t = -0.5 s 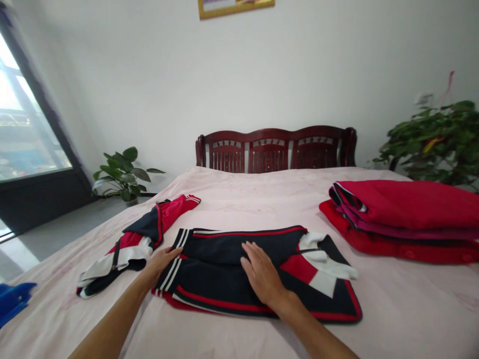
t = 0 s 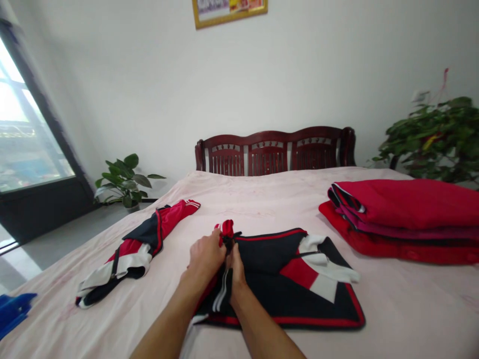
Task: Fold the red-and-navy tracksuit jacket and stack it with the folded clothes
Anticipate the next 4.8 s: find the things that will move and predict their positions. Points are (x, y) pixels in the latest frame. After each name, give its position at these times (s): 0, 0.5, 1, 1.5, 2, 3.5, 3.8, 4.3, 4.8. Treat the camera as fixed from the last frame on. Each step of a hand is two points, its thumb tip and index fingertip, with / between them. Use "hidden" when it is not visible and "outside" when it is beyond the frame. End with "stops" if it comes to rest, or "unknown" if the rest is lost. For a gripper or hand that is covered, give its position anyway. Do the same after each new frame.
red, navy and white tracksuit jacket: (273, 279) (282, 281) (280, 278) (285, 278) (286, 280) (281, 269) (280, 273) (281, 279) (280, 283)
left hand: (223, 242)/(220, 237) (237, 261)/(232, 237) (229, 314)/(239, 287) (273, 312)/(274, 282) outside/(288, 307) (305, 294)/(308, 275) (305, 317)/(305, 280) (282, 328)/(293, 303) (244, 272)/(244, 260)

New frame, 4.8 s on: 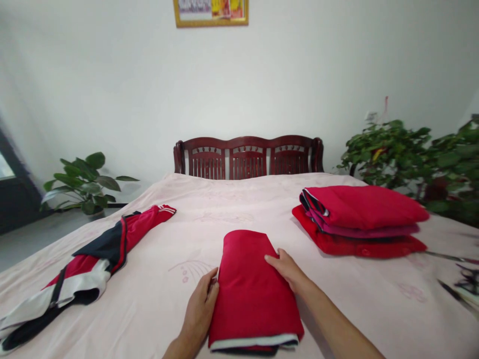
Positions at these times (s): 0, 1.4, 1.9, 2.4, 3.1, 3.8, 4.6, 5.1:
red, navy and white tracksuit jacket: (253, 289) hidden hidden (357, 199) (361, 201) stops
red, navy and white tracksuit jacket: (96, 259) (96, 259) (96, 259) (96, 259) (96, 259) (96, 259) (103, 247) (194, 269)
left hand: (217, 282)/(218, 269) (218, 279)/(219, 270) (219, 280)/(221, 276) (218, 281)/(221, 276) (218, 280)/(223, 277) (210, 285)/(218, 274) (90, 259)/(87, 262) (214, 278)/(225, 256)

